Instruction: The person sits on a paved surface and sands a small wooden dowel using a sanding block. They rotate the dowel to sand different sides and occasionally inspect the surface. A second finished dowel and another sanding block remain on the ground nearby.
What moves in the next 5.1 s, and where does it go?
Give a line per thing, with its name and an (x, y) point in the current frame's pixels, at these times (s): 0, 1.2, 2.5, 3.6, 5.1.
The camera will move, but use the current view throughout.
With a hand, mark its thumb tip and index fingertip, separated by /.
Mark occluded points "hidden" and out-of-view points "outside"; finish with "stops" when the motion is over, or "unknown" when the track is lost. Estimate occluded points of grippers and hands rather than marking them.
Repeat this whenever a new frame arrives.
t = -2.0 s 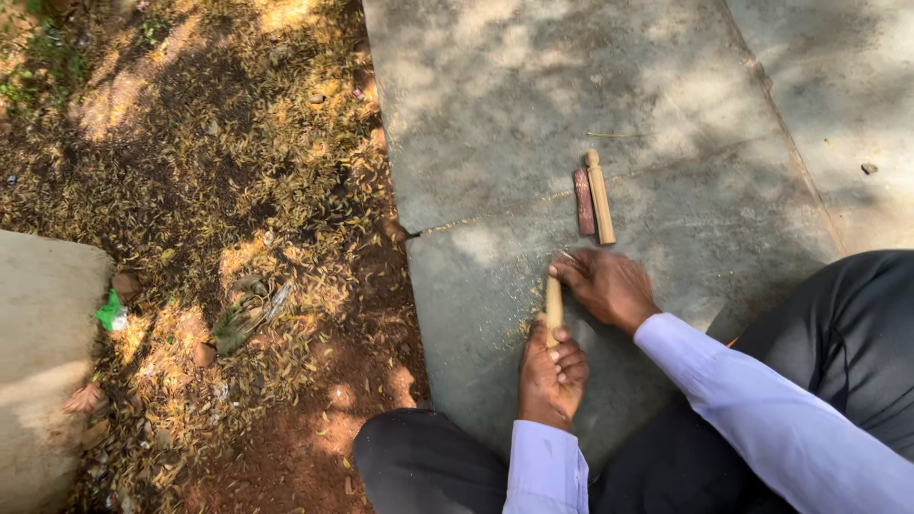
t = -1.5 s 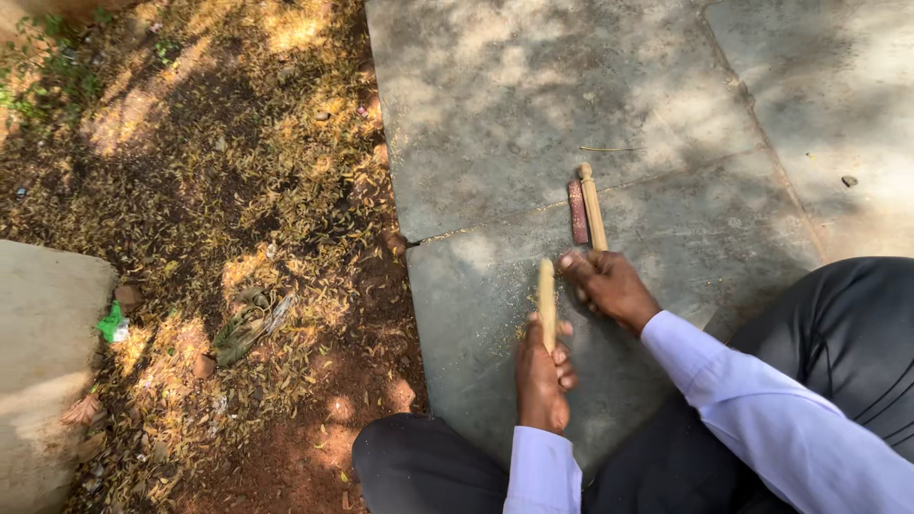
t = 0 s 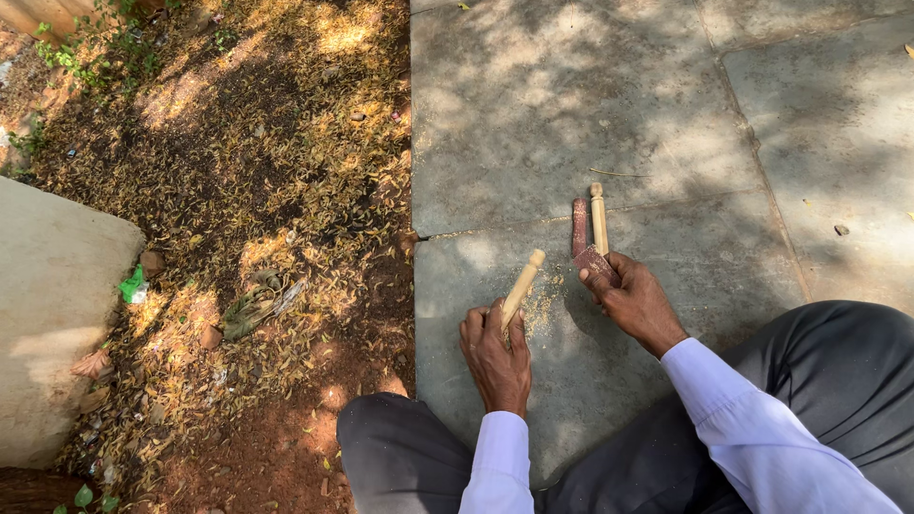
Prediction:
wooden dowel with rounded knob: (520, 291) (548, 301) (514, 283) stops
wide reddish sanding block: (594, 266) hidden (575, 253) (579, 256) hidden
left hand: (519, 315)/(503, 305) (522, 310)/(563, 330) (490, 292)/(476, 272) (493, 288)/(488, 275) (502, 288)/(500, 276)
right hand: (583, 274)/(588, 285) (560, 298)/(536, 286) (568, 293)/(564, 274) (561, 287)/(558, 268) (568, 267)/(566, 291)

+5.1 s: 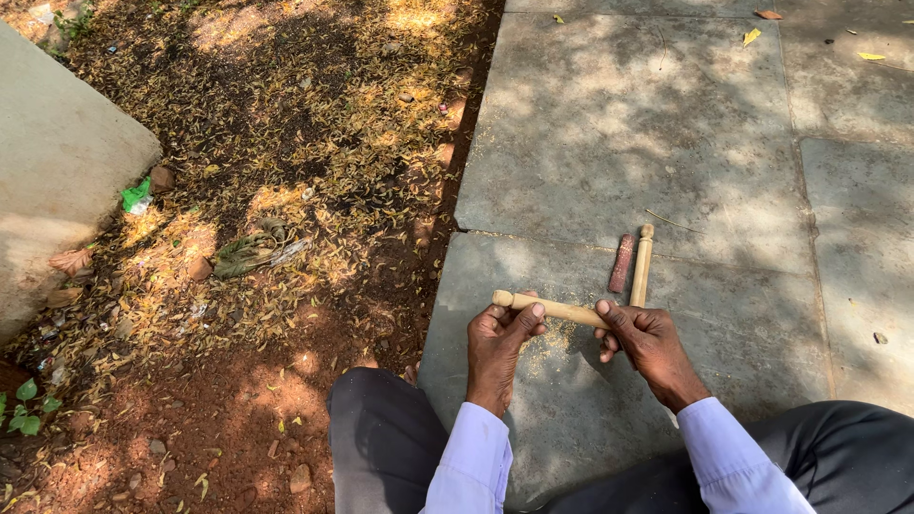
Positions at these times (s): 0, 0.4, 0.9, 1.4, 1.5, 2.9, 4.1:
wooden dowel with rounded knob: (553, 310) (548, 308) (540, 310) (528, 331) (519, 338) (506, 376) (534, 317)
wide reddish sanding block: hidden (609, 304) (604, 303) (573, 339) (568, 346) hidden hidden
left hand: (539, 308)/(536, 295) (544, 308)/(541, 297) (548, 312)/(548, 302) (512, 304)/(521, 304) (492, 301)/(497, 308) (451, 298)/(471, 336) (529, 316)/(542, 297)
right hand: (604, 307)/(592, 330) (600, 311)/(593, 329) (588, 327)/(589, 333) (550, 378)/(573, 372) (542, 384)/(564, 382) (513, 408)/(538, 413) (561, 381)/(569, 366)

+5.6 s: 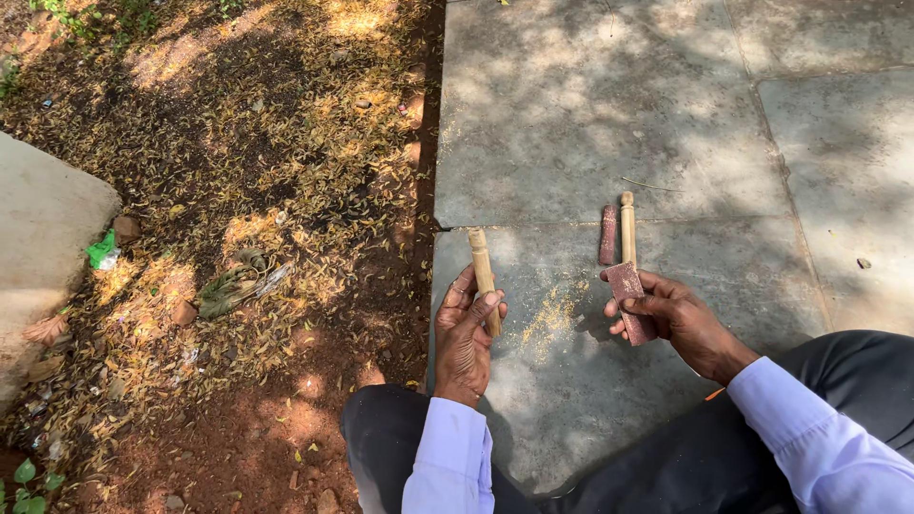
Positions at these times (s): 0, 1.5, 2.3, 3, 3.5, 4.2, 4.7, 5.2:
wooden dowel with rounded knob: (484, 281) (521, 318) (506, 298) (498, 300) (512, 315) (531, 322) (526, 328) (532, 321)
wide reddish sanding block: (630, 301) (635, 307) (626, 309) (624, 309) (626, 308) (628, 303) (564, 302) (567, 303)
left hand: (496, 297)/(480, 265) (519, 328)/(510, 309) (501, 287)/(499, 277) (511, 289)/(501, 292) (512, 313)/(504, 306) (541, 330)/(524, 301) (552, 319)/(543, 306) (550, 317)/(539, 309)
right hand: (626, 300)/(609, 280) (630, 290)/(619, 302) (620, 298)/(606, 294) (618, 300)/(604, 294) (621, 298)/(612, 298) (623, 287)/(616, 299) (565, 305)/(562, 292) (564, 308)/(563, 294)

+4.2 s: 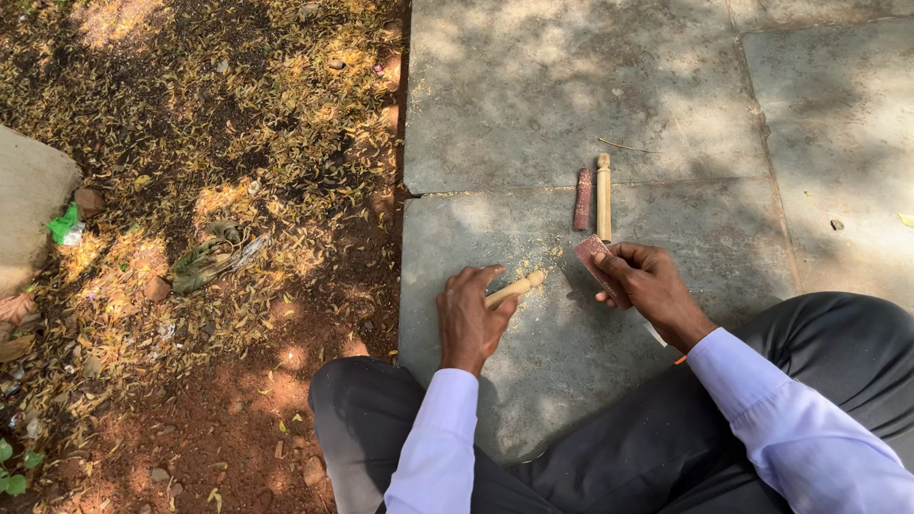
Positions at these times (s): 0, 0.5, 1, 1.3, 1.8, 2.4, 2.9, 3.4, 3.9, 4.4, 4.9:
wide reddish sanding block: (604, 270) (539, 271) (541, 271) (545, 275) (536, 262) (534, 270) (547, 282) (546, 279) (539, 271) (549, 287) (537, 270)
left hand: (517, 300)/(500, 271) (528, 288)/(519, 276) (527, 287)/(516, 279) (527, 290)/(515, 282) (527, 288)/(517, 279) (528, 290)/(514, 282) stops
right hand: (599, 254)/(592, 266) (539, 275)/(537, 261) (540, 278)/(539, 263) (539, 274)/(541, 261) (537, 272)/(543, 267) (537, 267)/(542, 264) (536, 270)/(537, 250) (536, 270)/(538, 254) (533, 268)/(535, 255) (536, 269)/(538, 255) (528, 262)/(532, 255)

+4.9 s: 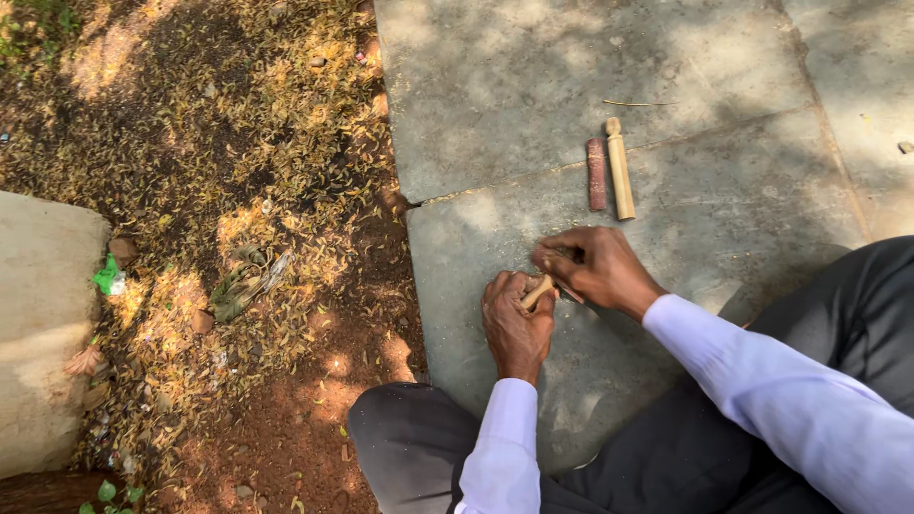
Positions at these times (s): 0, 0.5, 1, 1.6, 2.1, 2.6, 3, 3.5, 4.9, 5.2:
wooden dowel with rounded knob: (620, 168) (620, 168) (620, 168) (620, 168) (620, 168) (623, 153) (571, 176) (509, 175) (638, 203) (625, 150)
wide reddish sanding block: (556, 273) (564, 262) (577, 212) (575, 241) (618, 264) (618, 264) (618, 264) (618, 264) (607, 254) (592, 221)
narrow reddish sanding block: (596, 174) (596, 174) (596, 174) (596, 174) (595, 162) (591, 179) (572, 271) (495, 205) hidden hidden
right hand: (546, 262)/(550, 248) (551, 244)/(550, 229) (584, 211)/(577, 222) (578, 231)/(556, 235) (582, 197)/(595, 174) (604, 191)/(602, 190) (593, 255)/(589, 239) (494, 195)/(488, 188) (609, 263)/(637, 248) (596, 177)/(607, 178)

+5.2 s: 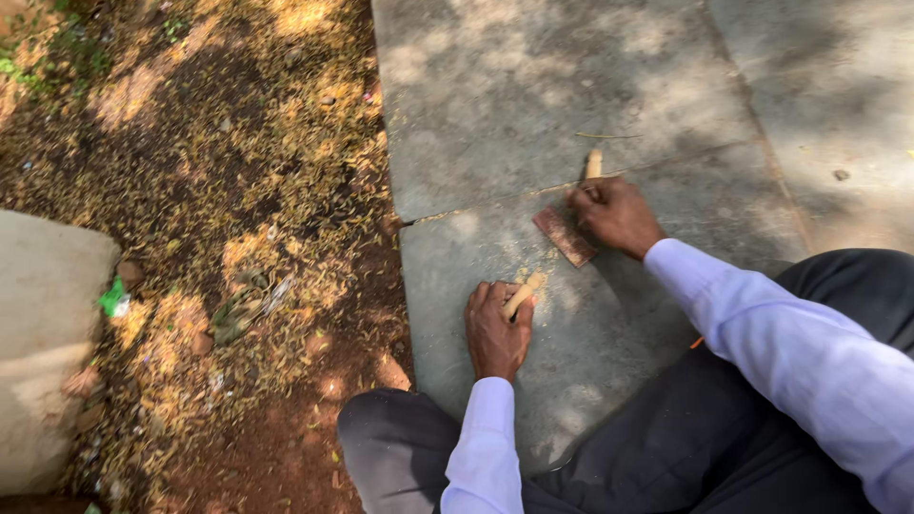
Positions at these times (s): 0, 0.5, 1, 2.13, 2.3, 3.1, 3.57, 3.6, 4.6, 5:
wooden dowel with rounded knob: (593, 176) (579, 189) (554, 209) stops
wide reddish sanding block: (564, 237) (535, 208) (529, 202) stops
right hand: (568, 200)/(580, 202) (556, 224)/(571, 221) (565, 210)/(577, 195) (542, 287)/(541, 276) (547, 293)/(542, 279) (541, 283)/(535, 272) (538, 284)/(531, 271) (537, 285)/(531, 272) (551, 268)/(545, 271) (554, 261)/(548, 262)

